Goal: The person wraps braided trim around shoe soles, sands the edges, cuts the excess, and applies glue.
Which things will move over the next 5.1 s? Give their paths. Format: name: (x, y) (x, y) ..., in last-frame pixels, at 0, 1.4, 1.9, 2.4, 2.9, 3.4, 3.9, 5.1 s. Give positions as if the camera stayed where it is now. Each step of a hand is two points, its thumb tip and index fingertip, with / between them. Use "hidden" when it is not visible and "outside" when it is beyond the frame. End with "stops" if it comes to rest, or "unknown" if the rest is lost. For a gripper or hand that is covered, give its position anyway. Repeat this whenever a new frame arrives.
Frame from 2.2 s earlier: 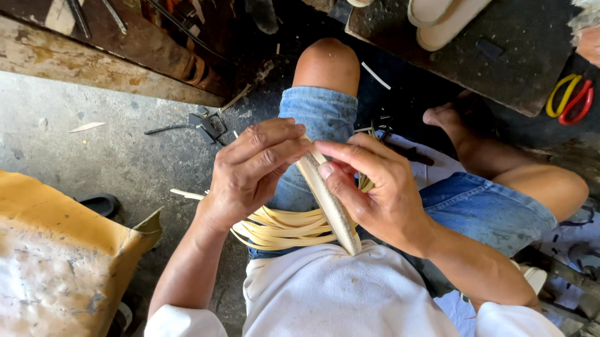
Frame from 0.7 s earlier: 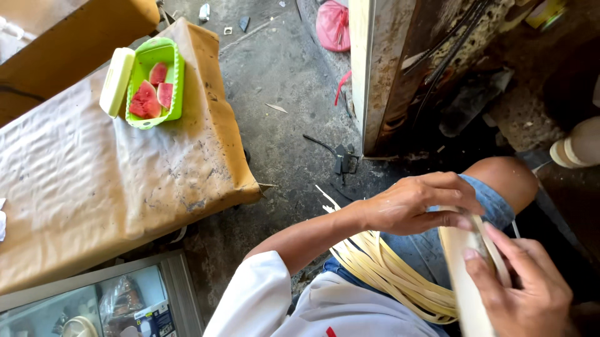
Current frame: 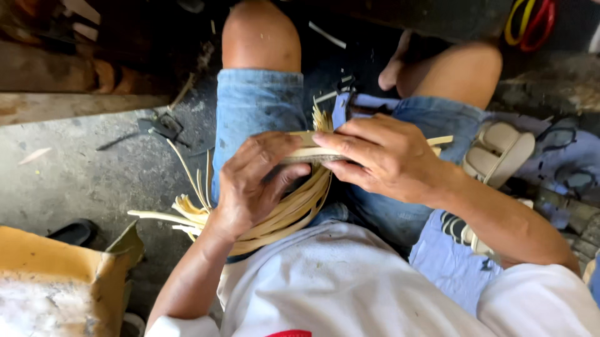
cream shoe sole: (314, 148) (325, 143) (327, 141) (332, 141) (332, 140) (329, 139) (331, 140) (347, 141)
cream trim strip: (314, 152) (326, 157) (327, 152) (330, 150) (332, 149) (333, 150) (337, 149) (350, 152)
left hand: (306, 175)/(297, 144) (313, 166)/(313, 151) (320, 163)/(315, 149) (320, 160)/(320, 141) (323, 159)/(325, 144) (311, 158)/(326, 152) (328, 158)/(334, 146) (341, 161)/(342, 156)
right hand: (325, 160)/(318, 137) (345, 151)/(324, 145) (352, 151)/(333, 145) (357, 149)/(337, 142) (360, 146)/(340, 143) (355, 148)/(338, 144) (360, 148)/(341, 142) (371, 154)/(360, 148)

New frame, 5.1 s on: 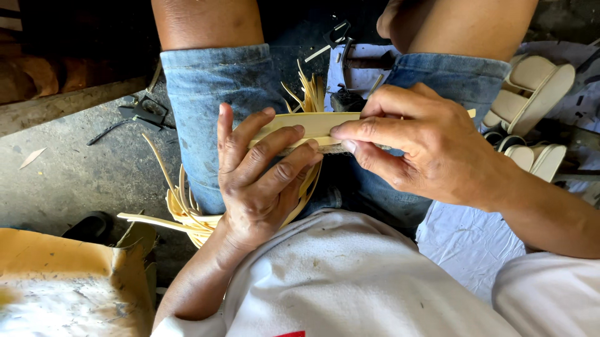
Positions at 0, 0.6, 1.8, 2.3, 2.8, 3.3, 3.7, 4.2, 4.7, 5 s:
cream shoe sole: (319, 128) (306, 132) (332, 133) (218, 137) (235, 110) (214, 148) (241, 150) (231, 144) (235, 138) (219, 146)
cream trim strip: (324, 141) (302, 144) (354, 143) (246, 87) (261, 61) (238, 102) (278, 118) (292, 121) (281, 113) (288, 125)
scissors with red and yellow handles: hidden hidden outside outside outside outside (410, 102) (320, 80) (384, 218) (365, 234)
left hand: (314, 155)/(313, 149) (292, 163)/(277, 136) (322, 155)/(327, 148) (212, 172)/(207, 179) (230, 152)/(195, 119) (191, 190)/(188, 154) (211, 191)/(223, 144) (255, 159)/(243, 149) (252, 152)/(237, 130) (265, 161)/(253, 144)
right hand: (352, 140)/(337, 135) (332, 147)/(328, 144) (338, 155)/(355, 106) outside outside outside (351, 119)/(357, 84) (296, 117)/(319, 65) (412, 258)/(361, 200) (398, 276)/(349, 220)

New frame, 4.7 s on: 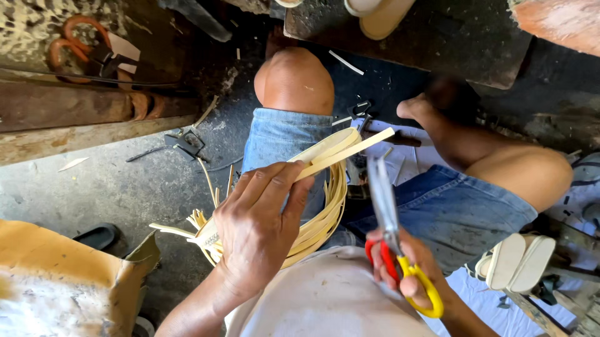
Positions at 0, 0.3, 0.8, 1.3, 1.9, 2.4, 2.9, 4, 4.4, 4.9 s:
cream shoe sole: (298, 168) (289, 171) (283, 172) (287, 171) (289, 169) (289, 170) (290, 168) (292, 168) (290, 170) (282, 168)
cream trim strip: (333, 157) (338, 165) (335, 170) (318, 183) (315, 182) (318, 182) (318, 179) (316, 184) (325, 176) (314, 181)
scissors with red and yellow handles: (394, 245) (378, 256) (371, 250) (380, 244) (370, 247) (370, 251) (371, 247) (374, 248) (430, 216) (363, 237)
left hand: (308, 179)/(301, 163) (317, 187)/(312, 174) (319, 188)/(310, 179) (322, 189)/(312, 178) (317, 187)/(310, 176) (321, 191)/(313, 176) (319, 186)/(313, 177) (316, 191)/(310, 182) (319, 185)/(319, 184) (311, 191)/(308, 180)
right hand: (411, 288)/(370, 240) (400, 298)/(359, 254) (385, 290)/(353, 249) (378, 270)/(362, 249) (375, 281)/(351, 247) (365, 280)/(355, 253) (372, 274)/(351, 248) (372, 296)/(364, 228) (399, 243)/(441, 189) (373, 277)/(343, 240)

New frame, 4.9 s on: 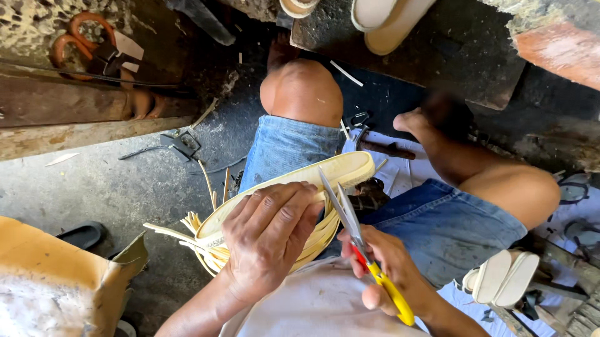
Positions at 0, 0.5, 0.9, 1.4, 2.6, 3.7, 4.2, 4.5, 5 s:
cream shoe sole: (289, 181) (288, 178) (294, 177) (307, 179) (294, 208) (251, 215) (251, 222) (247, 210) (258, 205)
cream trim strip: (321, 195) (318, 192) (320, 189) (327, 191) (297, 240) (249, 235) (221, 215) (229, 194) (302, 192)
scissors with red and yellow handles: (363, 251) (356, 246) (371, 233) (395, 226) (518, 95) (536, 93) stops
flat gray glue applicator: hidden hidden hidden hidden hidden outside (585, 45) (484, 117) (361, 205)
left hand: (317, 205)/(314, 194) (321, 198)/(313, 191) (320, 197)/(314, 183) (326, 196)/(322, 184) (292, 245)/(292, 228) (239, 224)/(235, 204) (238, 228)/(235, 217) (244, 212)/(236, 190) (294, 194)/(291, 195)
right hand: (374, 294)/(341, 253) (357, 288)/(334, 236) (386, 268)/(347, 238) (428, 255)/(367, 237) (512, 78)/(517, 84) unknown

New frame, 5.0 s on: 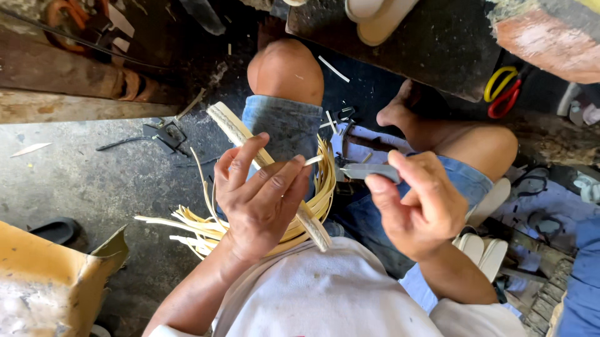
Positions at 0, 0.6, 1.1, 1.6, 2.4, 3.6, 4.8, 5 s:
cream shoe sole: (270, 173) (273, 170) (275, 170) (272, 176) (269, 174) (272, 175) (284, 206) (296, 232)
cream trim strip: (312, 161) (324, 163) (322, 166) (310, 177) (296, 163) (279, 162) (309, 231) (312, 235)
flat gray glue applicator: (367, 172) (356, 168) (362, 163) (349, 163) (346, 175) hidden hidden hidden
left hand: (304, 163)/(302, 163) (317, 166)/(313, 170) (313, 169)/(310, 172) (304, 182)/(301, 180) (298, 169)/(291, 163) (282, 177)/(276, 166) (293, 219)/(299, 203) (297, 230)/(298, 215)
right hand: (377, 180)/(396, 162) (349, 176)/(371, 169) (362, 162)/(383, 149) (353, 164)/(368, 145) (354, 177)/(364, 153) (452, 79)/(470, 64) (320, 239)/(311, 228) (322, 246)/(314, 228)

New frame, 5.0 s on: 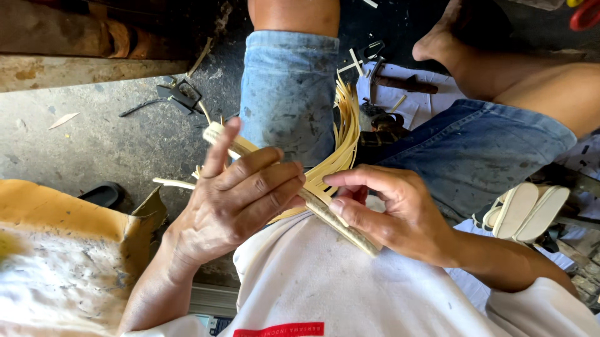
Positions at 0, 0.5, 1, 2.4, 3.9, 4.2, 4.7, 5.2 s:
cream shoe sole: (302, 195) (295, 174) (297, 167) (299, 165) (300, 162) stops
cream trim strip: (321, 197) (313, 192) (318, 186) (325, 181) (328, 184) stops
left hand: (302, 192)/(302, 175) (285, 182)/(301, 180) (303, 186)/(312, 176) (329, 196)/(328, 191) (335, 189)/(342, 190) stops
right hand: (334, 209)/(326, 188) (336, 206)/(315, 192) (340, 206)/(322, 185) (358, 208)/(337, 191) (353, 199)/(344, 199) stops

